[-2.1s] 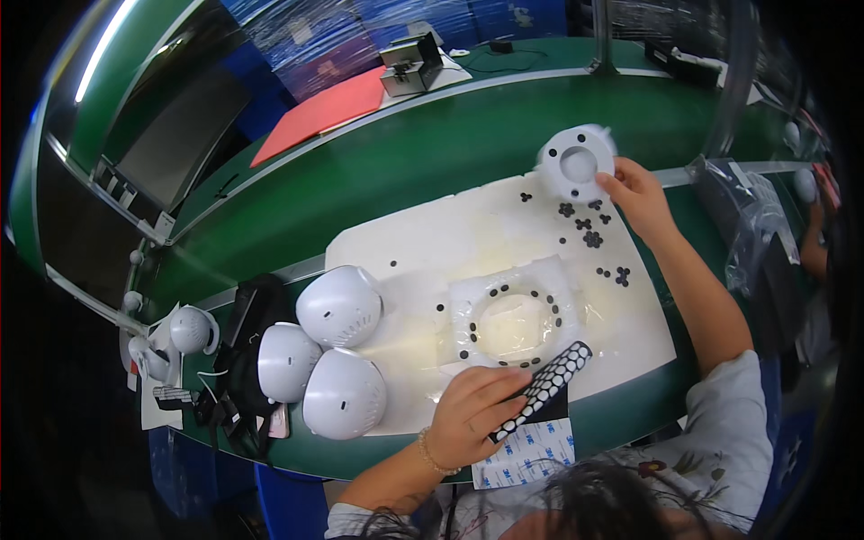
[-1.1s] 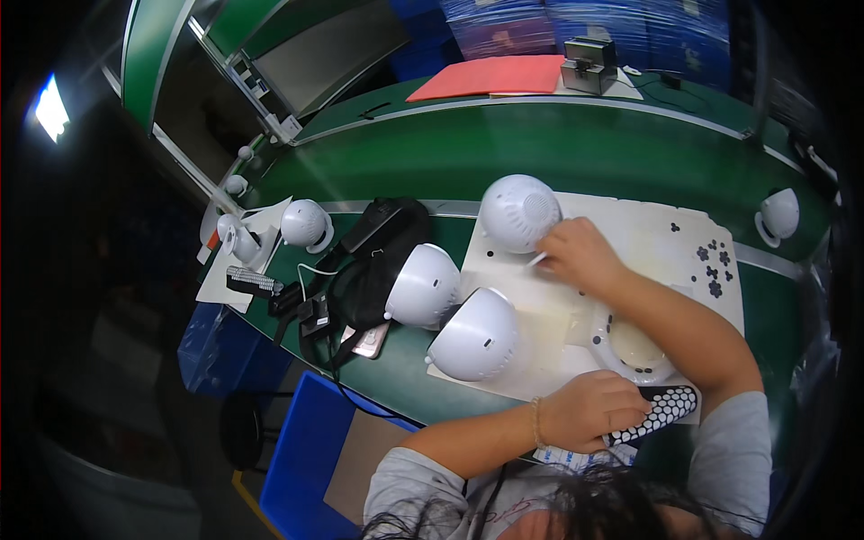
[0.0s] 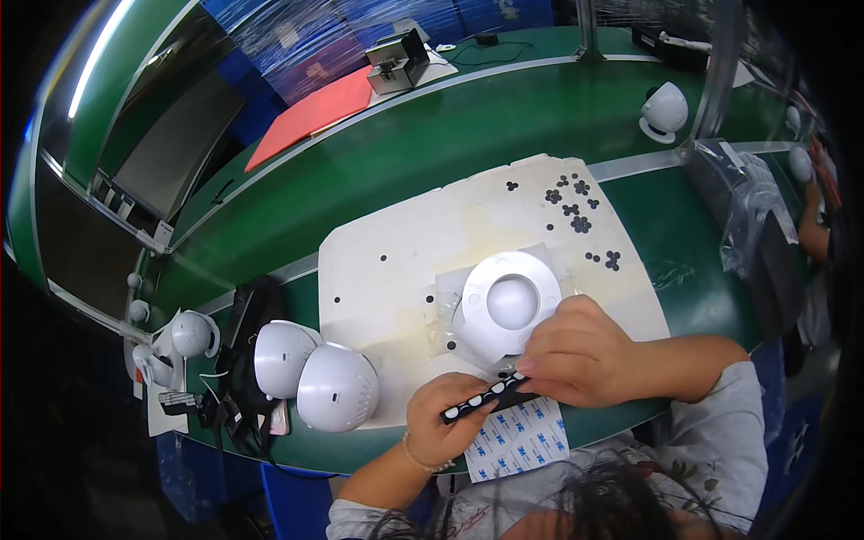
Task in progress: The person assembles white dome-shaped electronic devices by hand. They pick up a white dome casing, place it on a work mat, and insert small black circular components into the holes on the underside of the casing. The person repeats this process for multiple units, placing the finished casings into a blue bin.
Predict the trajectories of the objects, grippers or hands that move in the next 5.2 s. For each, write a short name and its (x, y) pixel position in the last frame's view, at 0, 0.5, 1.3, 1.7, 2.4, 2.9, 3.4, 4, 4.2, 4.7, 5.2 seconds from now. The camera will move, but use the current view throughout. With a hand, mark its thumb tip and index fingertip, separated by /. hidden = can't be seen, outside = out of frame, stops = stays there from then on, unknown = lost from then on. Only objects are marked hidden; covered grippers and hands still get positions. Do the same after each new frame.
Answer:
white dome casing with ring base: (506, 305) (506, 305) (507, 304) (504, 302) (485, 313) (483, 313) (498, 306) (506, 304) (506, 304) (512, 302) (518, 298)
black sheet of round adhesive pads: (491, 396) (482, 404) (533, 377) (535, 382) (526, 389) (525, 389) (523, 383) (523, 385) (524, 381) (524, 378) (531, 372)
left hand: (489, 401)/(483, 387) (493, 401)/(492, 385) (498, 402)/(501, 383) (500, 408)/(506, 393) (497, 409)/(509, 386) (499, 407)/(508, 385) (499, 397)/(502, 382) (503, 396)/(499, 382) (506, 396)/(499, 382) (508, 394)/(498, 382) (506, 396)/(495, 389)
right hand: (531, 387)/(518, 367) (526, 402)/(506, 404) (541, 288)/(527, 236) (529, 271)/(509, 208) (506, 307)/(484, 258) (506, 316)/(484, 289) (541, 347)/(539, 336) (546, 358)/(542, 341) (552, 369)/(547, 338) (560, 368)/(564, 366) (563, 307)/(561, 301)

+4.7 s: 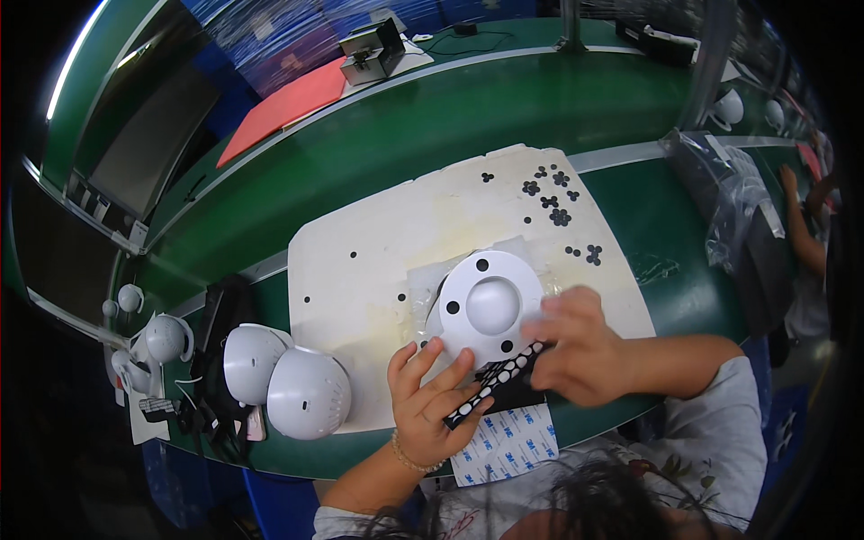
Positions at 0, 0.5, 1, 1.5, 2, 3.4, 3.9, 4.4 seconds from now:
white dome casing with ring base: (486, 306) (492, 306) (492, 308) (519, 130) (705, 96) stops
white dome casing with ring base: (308, 393) (308, 393) (308, 393) (308, 393) (308, 393) (301, 342) (450, 323) (474, 312)
black sheet of round adhesive pads: (502, 382) (509, 375) (506, 374) (513, 381) (538, 403) (559, 425) (543, 418) (474, 383)
left hand: (486, 398)/(474, 386) (483, 400)/(472, 393) (480, 398)/(470, 393) (489, 408)/(487, 391) (514, 442)/(518, 436) (529, 459)/(544, 448) (508, 449)/(530, 433) (451, 399)/(443, 376)
right hand: (540, 373)/(544, 370) (542, 308)/(539, 301) (551, 308)/(545, 291) (557, 154)/(552, 145) (446, 297)/(438, 294) (362, 415)/(335, 382) (469, 255)/(461, 260) (546, 330)/(530, 267)

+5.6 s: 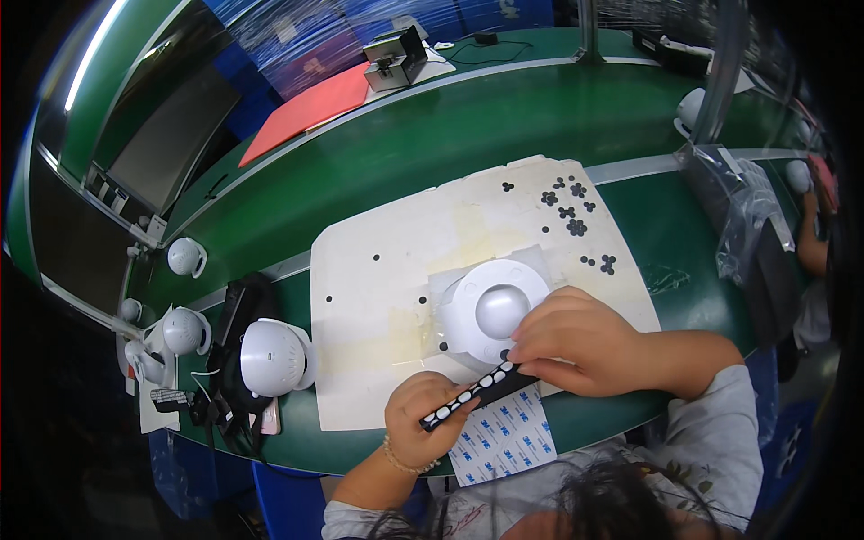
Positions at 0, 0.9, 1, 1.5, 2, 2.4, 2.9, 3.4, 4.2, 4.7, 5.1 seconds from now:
white dome casing with ring base: (493, 312) (498, 312) (496, 314) (495, 314) (489, 311) (482, 316) stops
black sheet of round adhesive pads: (479, 391) (520, 380) (520, 381) (520, 386) (523, 385) (521, 388) (523, 386) (522, 382) (511, 386) (511, 385) (516, 379)
left hand: (469, 399)/(464, 390) (486, 406)/(492, 384) (485, 410)/(494, 388) (482, 407)/(496, 390) (481, 406)/(501, 385) (486, 408)/(507, 385) (486, 409)/(508, 385) (488, 399)/(505, 379) (492, 393)/(498, 377) (494, 389)/(497, 374) (496, 386)/(497, 370)
right hand: (539, 372)/(521, 362) (539, 287)/(546, 192) (539, 274)/(543, 183) (543, 281)/(546, 197) (527, 291)/(518, 229) (505, 292)/(486, 234) (506, 294)/(491, 230) (532, 310)/(515, 291) (518, 353)/(521, 347) (518, 350)/(521, 346) (528, 375)/(523, 337)

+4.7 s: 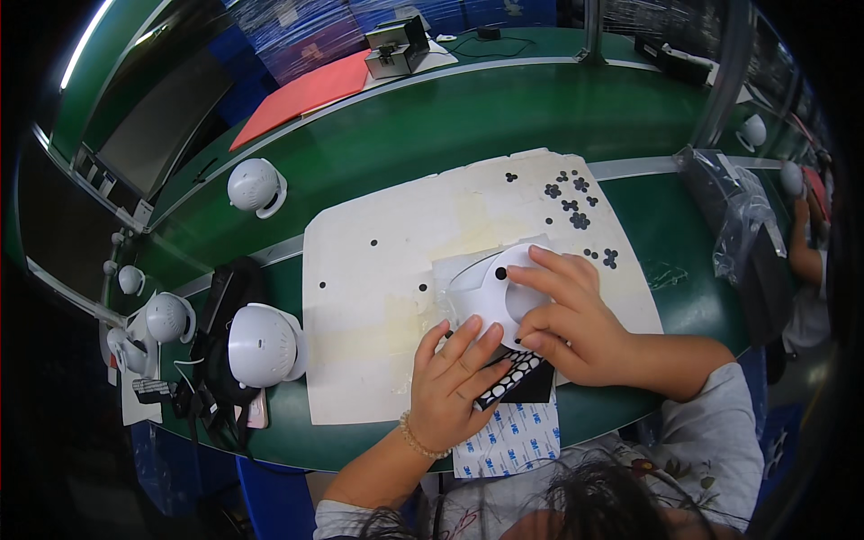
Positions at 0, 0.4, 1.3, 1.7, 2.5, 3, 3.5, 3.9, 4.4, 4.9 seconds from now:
white dome casing with ring base: (504, 296) (510, 294) (519, 290) (519, 291) (519, 289) (526, 272) (561, 110) (686, 110) stops
white dome casing with ring base: (257, 186) (257, 186) (257, 186) (257, 186) (257, 186) (257, 186) (257, 186) (325, 143) (388, 181) (524, 309)
black sheet of round adhesive pads: (517, 377) (522, 371) (524, 368) (523, 369) (523, 367) (534, 367) (534, 365) (529, 374) (525, 375) (502, 365)
left hand: (499, 381)/(503, 366) (501, 379)/(504, 361) (498, 378)/(500, 363) (497, 378)/(498, 363) (498, 376)/(499, 362) (502, 385)/(505, 364) (513, 388)/(521, 348) (491, 395)/(515, 369) (491, 398)/(506, 369) (480, 382)/(471, 370)
right hand: (530, 340)/(531, 336) (539, 366)/(535, 327) (566, 320)/(564, 315) (566, 318)/(563, 316) (565, 337)/(563, 309) (576, 242)/(554, 242) (556, 153)/(560, 152) (396, 186)/(394, 161) (473, 152)/(475, 147) (555, 300)/(557, 248)

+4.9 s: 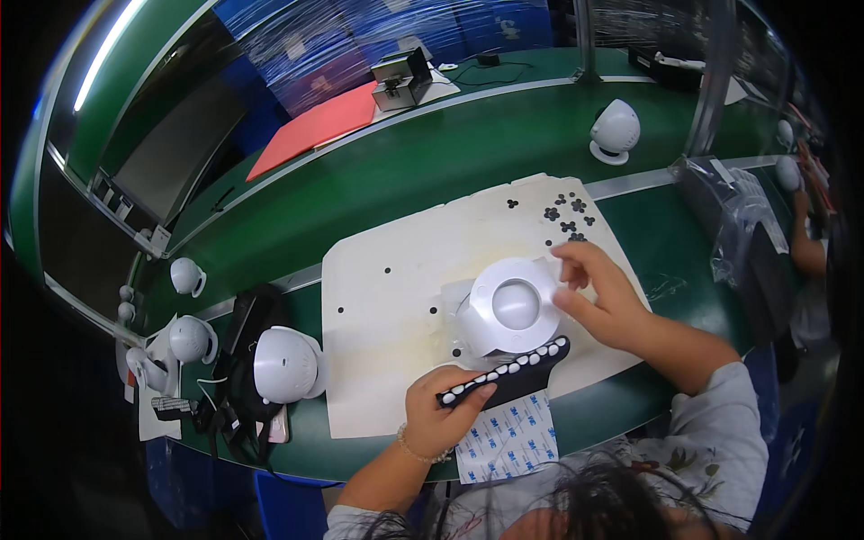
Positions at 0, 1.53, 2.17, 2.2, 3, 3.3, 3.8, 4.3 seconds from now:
black sheet of round adhesive pads: (509, 374) (502, 376) (519, 376) (525, 372) (527, 384) (521, 389) stops
left hand: (489, 390)/(481, 379) (480, 387)/(469, 395) (493, 389)/(489, 378) (494, 391)/(493, 379) (497, 411)/(504, 385) (499, 410)/(506, 384) (498, 407)/(506, 379) (490, 403)/(502, 380)
right hand: (554, 312)/(554, 266) (575, 355)/(559, 351) (559, 343)/(548, 323) (558, 312)/(551, 278) (542, 281)/(520, 249) (510, 304)/(492, 255) (522, 317)/(500, 297) (544, 349)/(543, 346)

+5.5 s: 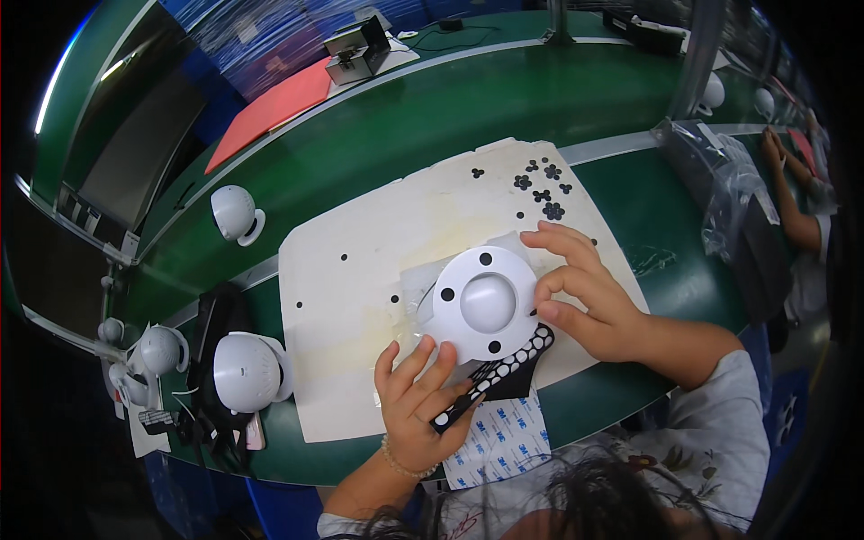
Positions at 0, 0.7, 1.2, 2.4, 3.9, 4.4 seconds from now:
white dome casing with ring base: (481, 304) (478, 302) (463, 170) (625, 90) stops
white dome casing with ring base: (236, 215) (236, 215) (236, 215) (319, 193) (472, 319) (472, 319)
black sheet of round adhesive pads: (502, 374) (500, 375) (503, 379) (530, 393) (466, 409) (473, 400)
left hand: (468, 397)/(464, 386) (468, 398)/(465, 383) (473, 402)/(480, 384) (495, 435)/(508, 404) (469, 411)/(463, 400) (465, 412)/(463, 401)
right hand: (543, 315)/(544, 308) (546, 320)/(540, 291) (549, 143)/(540, 140) (348, 163)/(358, 154) (515, 422)/(492, 428) (497, 457)/(460, 451)

